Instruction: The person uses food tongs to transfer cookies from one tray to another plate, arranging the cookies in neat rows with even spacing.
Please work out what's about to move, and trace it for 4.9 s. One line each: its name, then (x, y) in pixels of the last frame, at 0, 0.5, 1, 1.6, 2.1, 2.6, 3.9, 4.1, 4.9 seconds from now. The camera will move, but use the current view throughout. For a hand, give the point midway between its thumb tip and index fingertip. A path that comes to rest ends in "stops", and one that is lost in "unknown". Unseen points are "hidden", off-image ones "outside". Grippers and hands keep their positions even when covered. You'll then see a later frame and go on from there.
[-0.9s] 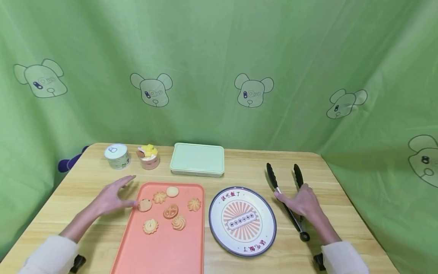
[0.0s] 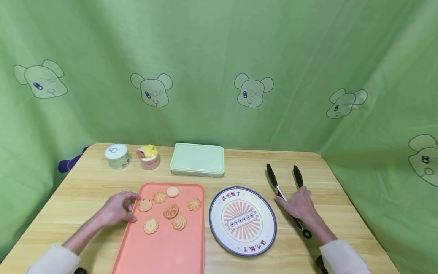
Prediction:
black and silver food tongs: (292, 200) (289, 190) (275, 185) (251, 193) (238, 201) (233, 204) (242, 199) (253, 200) (272, 210)
golden flower-shaped cookie: (194, 205) (194, 205) (194, 205) (194, 205) (194, 205) (194, 205) (204, 196) (213, 197) (235, 201)
right hand: (299, 192) (296, 183) (282, 179) (257, 189) (244, 198) (236, 203) (246, 199) (257, 200) (277, 208)

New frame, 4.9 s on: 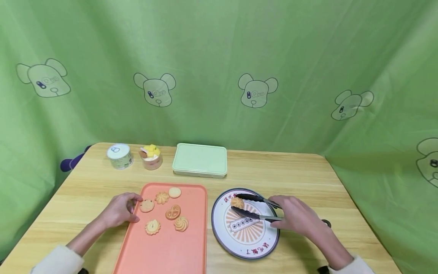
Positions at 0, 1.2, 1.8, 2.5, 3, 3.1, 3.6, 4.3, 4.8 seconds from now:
black and silver food tongs: (275, 212) (230, 203) (222, 221) (222, 221) (236, 212) (242, 210) (270, 207) (292, 217) (290, 215)
swirl cookie: (181, 224) (181, 224) (181, 224) (181, 222) (194, 209) (199, 206) (229, 196) (250, 203) (251, 205)
right hand: (280, 211) (236, 203) (227, 219) (227, 220) (241, 211) (246, 209) (274, 206) (295, 216) (294, 213)

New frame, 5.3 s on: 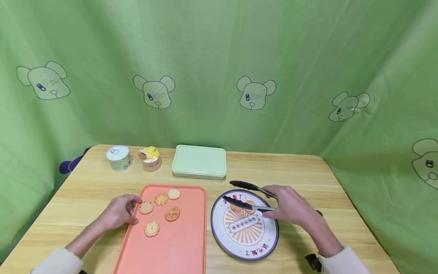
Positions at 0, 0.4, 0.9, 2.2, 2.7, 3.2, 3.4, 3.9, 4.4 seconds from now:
black and silver food tongs: (270, 202) (239, 203) (220, 209) (222, 212) (244, 215) (263, 221) (267, 223) (268, 226) (252, 215)
pretzel-shaped cookie: (172, 215) (172, 215) (172, 215) (181, 210) (200, 210) (220, 211) (223, 214) (227, 217) (227, 218)
right hand: (273, 200) (244, 202) (225, 208) (227, 211) (248, 215) (268, 218) (271, 222) (271, 225) (258, 213)

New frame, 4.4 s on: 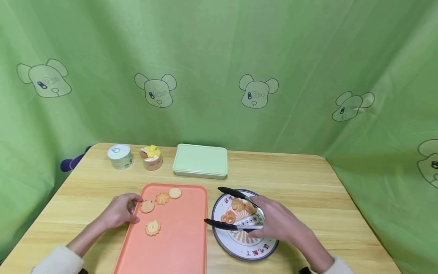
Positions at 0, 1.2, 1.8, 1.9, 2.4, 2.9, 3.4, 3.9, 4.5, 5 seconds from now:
black and silver food tongs: (253, 215) (209, 202) (207, 197) (207, 197) (211, 195) (226, 198) (255, 203) (280, 214) (291, 228) (282, 220)
pale round cookie: (175, 193) (175, 193) (175, 193) (173, 194) (176, 192) (189, 193) (213, 196) (234, 204) (243, 218) (244, 219)
right hand: (260, 213) (215, 201) (212, 198) (211, 197) (215, 197) (231, 198) (258, 203) (282, 213) (292, 227) (284, 219)

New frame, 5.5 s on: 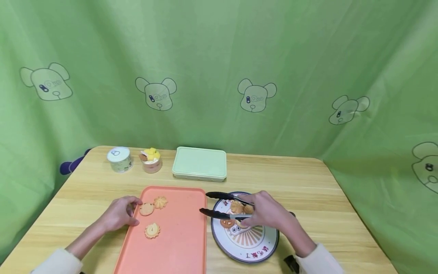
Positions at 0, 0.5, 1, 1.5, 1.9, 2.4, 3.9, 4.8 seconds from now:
black and silver food tongs: (245, 209) (219, 204) (201, 202) (195, 203) (197, 201) (213, 202) (297, 231) (302, 231)
golden flower-shaped cookie: (160, 202) (160, 202) (160, 202) (160, 202) (163, 201) (176, 202) (250, 218) (260, 224)
right hand: (250, 208) (224, 203) (207, 201) (200, 203) (202, 201) (220, 202) (298, 229) (304, 230)

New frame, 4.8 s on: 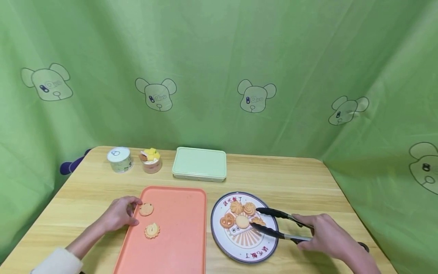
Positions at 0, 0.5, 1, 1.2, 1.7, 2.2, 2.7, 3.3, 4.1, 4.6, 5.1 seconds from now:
black and silver food tongs: (301, 231) (267, 214) (225, 215) (211, 217) (192, 222) (191, 222) (191, 220) (209, 215) (255, 219) (276, 231) (282, 240)
scalloped lion-face cookie: (152, 231) (152, 231) (152, 231) (152, 231) (152, 231) (152, 231) (155, 226) (173, 218) (213, 217) (232, 225) (238, 235)
right hand: (303, 230) (270, 214) (231, 214) (216, 216) (198, 221) (195, 222) (196, 221) (215, 216) (258, 220) (278, 231) (283, 239)

